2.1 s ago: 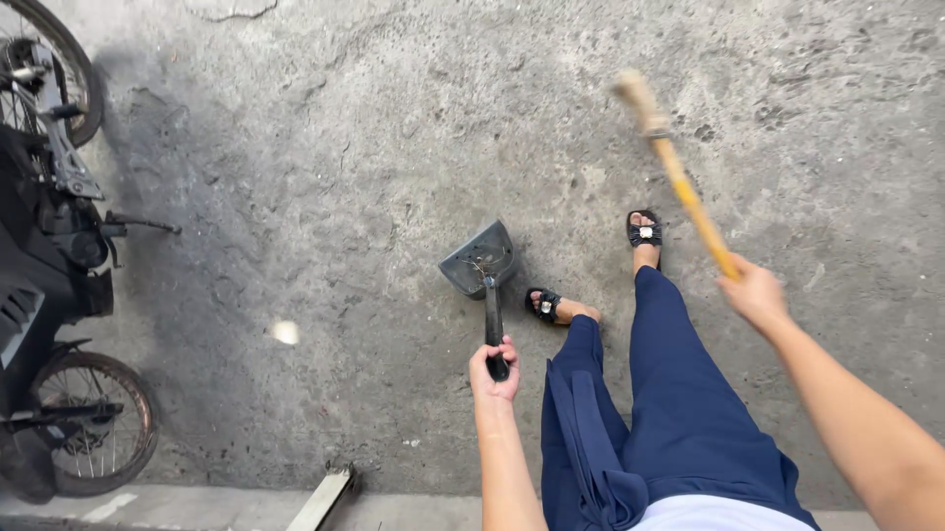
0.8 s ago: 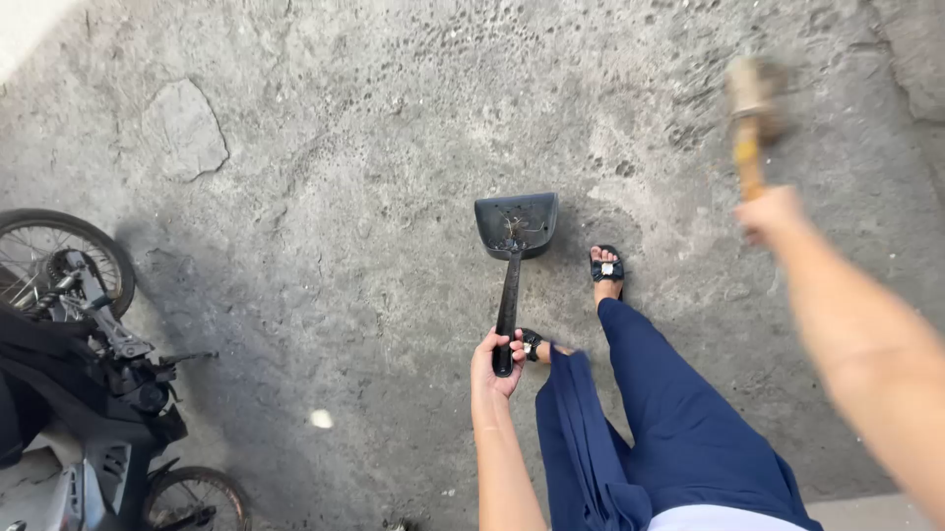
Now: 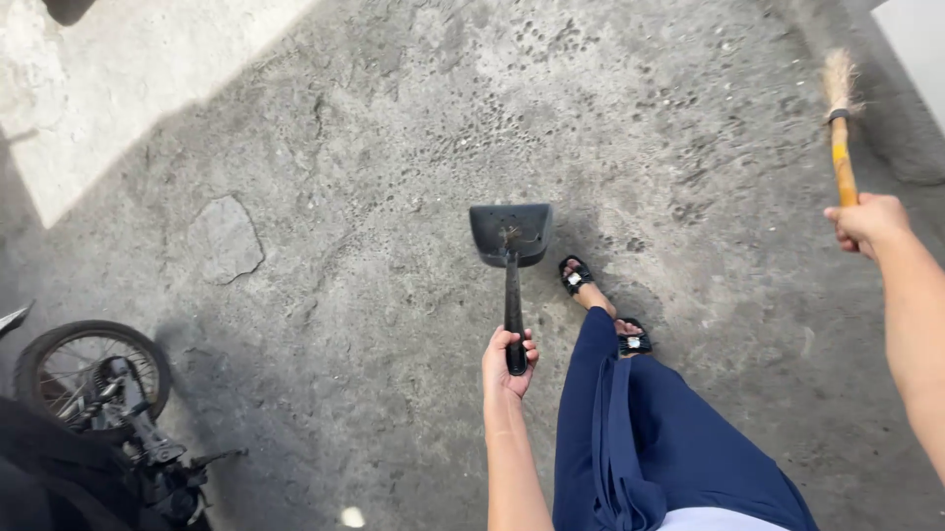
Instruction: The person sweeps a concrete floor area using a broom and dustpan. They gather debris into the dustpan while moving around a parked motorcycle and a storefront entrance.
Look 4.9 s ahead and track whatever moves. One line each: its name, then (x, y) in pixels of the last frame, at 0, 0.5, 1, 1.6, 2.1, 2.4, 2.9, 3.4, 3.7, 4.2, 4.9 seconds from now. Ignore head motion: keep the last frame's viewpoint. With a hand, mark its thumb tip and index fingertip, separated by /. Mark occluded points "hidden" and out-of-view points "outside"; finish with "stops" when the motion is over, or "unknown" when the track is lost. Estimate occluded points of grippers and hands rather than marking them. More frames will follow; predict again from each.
yellow-handled straw broom: (840, 140) (587, 170) (866, 22) (909, 33) (869, 44) (935, 110) (858, 53) outside outside outside outside
black long-handled dustpan: (511, 257) (492, 240) (518, 188) (593, 60) (636, 3) outside outside outside outside (498, 14) (477, 21)
left hand: (509, 338)/(509, 329) (491, 303)/(478, 292) (514, 250)/(502, 245) (595, 129)/(576, 132) (625, 80)/(599, 82) (609, 52)/(591, 49) (549, 33)/(540, 31) (508, 22)/(506, 19) (495, 37)/(490, 35) (481, 60)/(478, 62) (473, 72)/(468, 74)
right hand: (817, 220)/(825, 217) (664, 231)/(659, 212) (860, 113)/(867, 110) (890, 107)/(894, 102) (865, 146)/(883, 136) (871, 136)/(878, 136) (811, 134)/(819, 136) (671, 58)/(673, 59) (745, 21)/(753, 16) outside outside

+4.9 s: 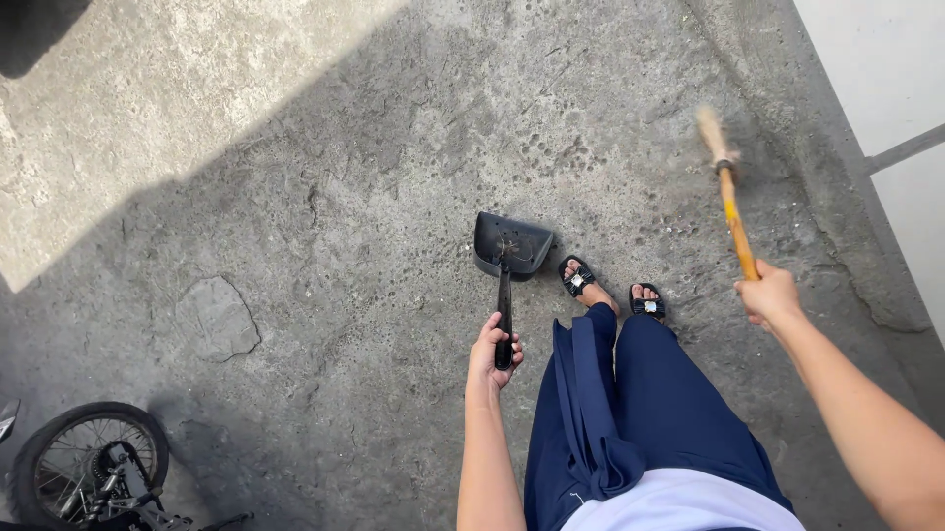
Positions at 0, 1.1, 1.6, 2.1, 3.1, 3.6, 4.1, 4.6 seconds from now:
yellow-handled straw broom: (729, 198) (721, 79) (704, 11) outside (664, 18) (609, 37) (456, 149) outside
black long-handled dustpan: (506, 264) (556, 205) (605, 128) (586, 145) (490, 197) (450, 227) (448, 245) (465, 183)
left hand: (505, 334)/(496, 310) (569, 267)/(548, 257) (617, 213)/(597, 210) (611, 216)/(605, 211) (526, 241)/(512, 246) (478, 271)/(471, 272) (478, 288)/(484, 283) (489, 224)/(497, 219)
right hand: (731, 283)/(737, 262) (789, 145)/(780, 130) (811, 57)/(793, 44) outside (698, 80)/(692, 75) (683, 75)/(671, 63) (537, 139)/(533, 134) outside

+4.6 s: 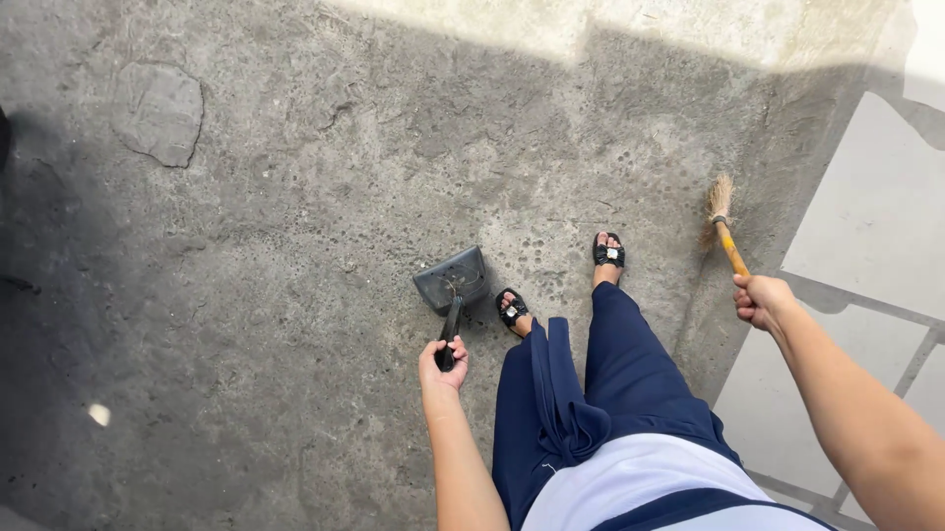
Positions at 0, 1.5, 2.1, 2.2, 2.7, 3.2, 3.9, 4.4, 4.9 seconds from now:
yellow-handled straw broom: (725, 236) (716, 55) (770, 96) (704, 143) (637, 23) (517, 32) (549, 6) (487, 7) outside
black long-handled dustpan: (455, 295) (553, 177) (511, 214) (509, 221) (482, 183) (445, 134) (415, 157) (406, 172) (402, 217)
left hand: (443, 342)/(452, 338) (547, 245)/(552, 241) (521, 282)/(524, 282) (517, 281)/(521, 281) (477, 238)/(483, 242) (451, 191)/(457, 196) (434, 202)/(438, 204) (441, 208)/(448, 206) (459, 232)/(465, 232)
right hand: (727, 281)/(728, 281) (729, 121)/(726, 109) (733, 159)/(732, 159) (685, 184)/(684, 183) (704, 98)/(702, 82) (597, 57)/(594, 55) (635, 23)/(631, 14) (534, 32)/(536, 33) outside

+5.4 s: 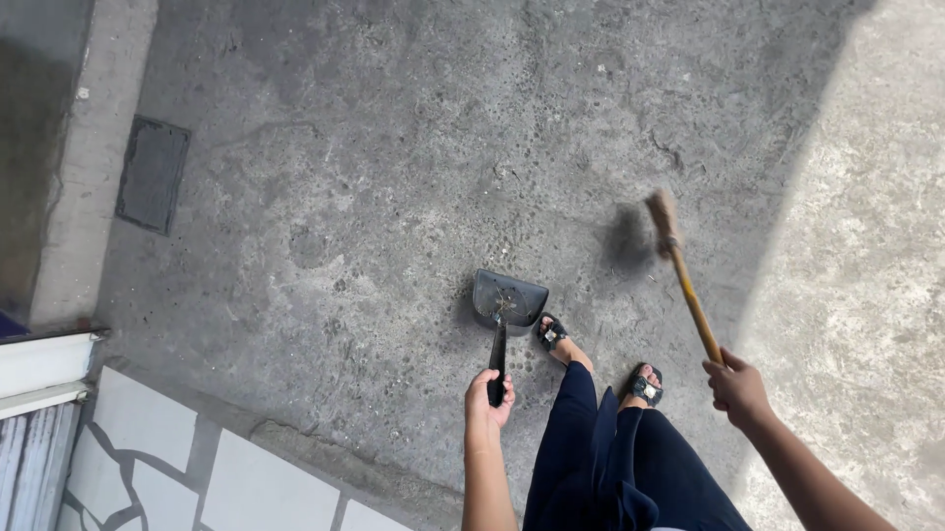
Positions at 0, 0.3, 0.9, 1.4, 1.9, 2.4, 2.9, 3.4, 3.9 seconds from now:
yellow-handled straw broom: (682, 273) (659, 305) (613, 317) (452, 215) (452, 214) (457, 203) (510, 241) (500, 133) (459, 123)
black long-handled dustpan: (505, 314) (471, 304) (425, 285) (409, 309) (419, 346) (416, 301) (396, 286) (408, 266) (370, 233)
left hand: (495, 369)/(497, 371) (460, 356)/(465, 357) (433, 341)/(437, 344) (423, 363)/(429, 364) (437, 400)/(445, 397) (461, 356)/(467, 350) (453, 337)/(457, 333) (449, 327)/(454, 320) (397, 293)/(404, 290)
right hand: (705, 361)/(711, 347) (640, 318)/(648, 322) (609, 314)/(618, 315) (490, 273)/(490, 278) (500, 208)/(503, 214) (514, 183)/(519, 190) (575, 229)/(577, 234) (562, 114)/(569, 119) (509, 119)/(511, 124)

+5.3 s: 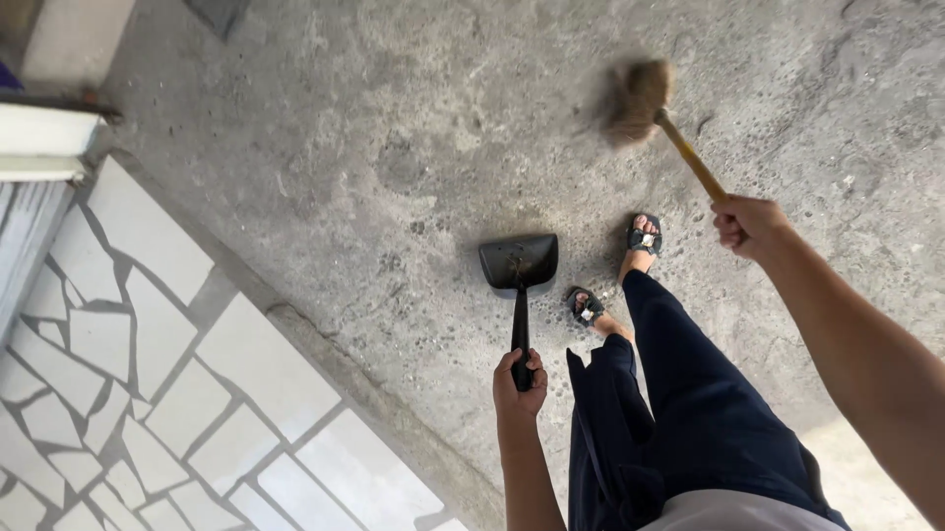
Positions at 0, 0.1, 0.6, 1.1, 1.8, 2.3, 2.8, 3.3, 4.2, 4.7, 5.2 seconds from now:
yellow-handled straw broom: (676, 139) (708, 132) (787, 144) outside (842, 342) (799, 171) (880, 174) outside outside outside outside
black long-handled dustpan: (520, 282) (532, 260) (602, 183) (731, 135) (704, 130) (678, 125) (758, 146) outside outside outside outside
left hand: (518, 351)/(523, 352) (526, 328)/(530, 331) (568, 255)/(569, 262) (646, 209)/(640, 218) (626, 178)/(621, 184) (612, 161)/(605, 166) (690, 186)/(679, 191) (879, 231)/(859, 234) outside outside outside
right hand: (707, 208)/(703, 205) (712, 214)/(711, 200) (836, 234)/(824, 225) (837, 379)/(842, 385) (745, 385)/(761, 383) (719, 243)/(722, 241) (829, 264)/(826, 261) outside outside outside outside

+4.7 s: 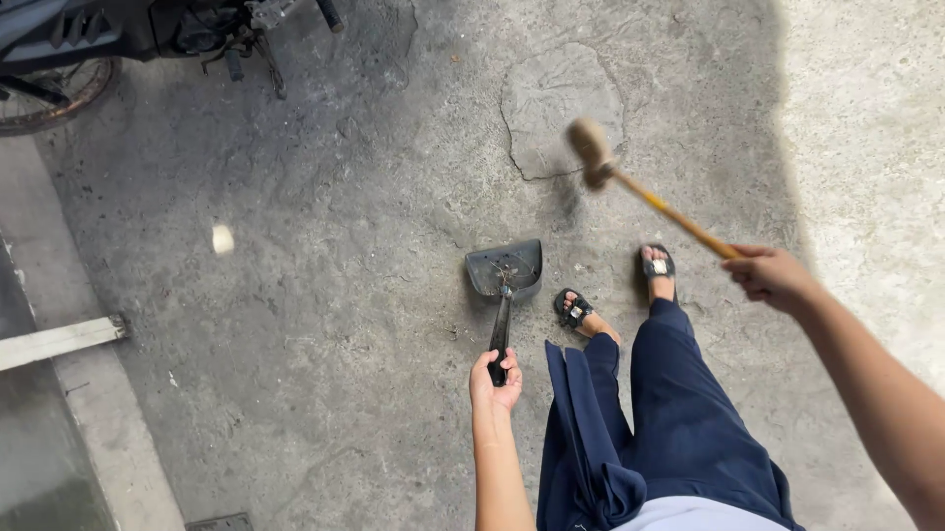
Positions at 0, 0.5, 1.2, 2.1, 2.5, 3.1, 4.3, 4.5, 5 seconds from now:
yellow-handled straw broom: (642, 193) (565, 195) (570, 103) (464, 125) (444, 4) (348, 103) (256, 178) (304, 248) (328, 208)
black long-handled dustpan: (505, 286) (494, 280) (491, 222) (398, 203) (374, 237) (338, 237) (322, 271) (352, 291) (401, 346)
left hand: (495, 353)/(502, 352) (503, 341)/(510, 340) (517, 295)/(523, 290) (442, 256)/(448, 258) (420, 275)/(427, 274) (390, 259)/(394, 261) (377, 269)/(382, 272) (400, 291)/(405, 288) (459, 361)/(452, 342)
right hand: (724, 268)/(716, 252) (616, 238)/(617, 236) (610, 145)/(612, 144) (522, 148)/(521, 148) (505, 45)/(510, 38) (427, 72)/(420, 64) (309, 159)/(306, 159) (342, 189)/(331, 194) (376, 200)/(375, 194)

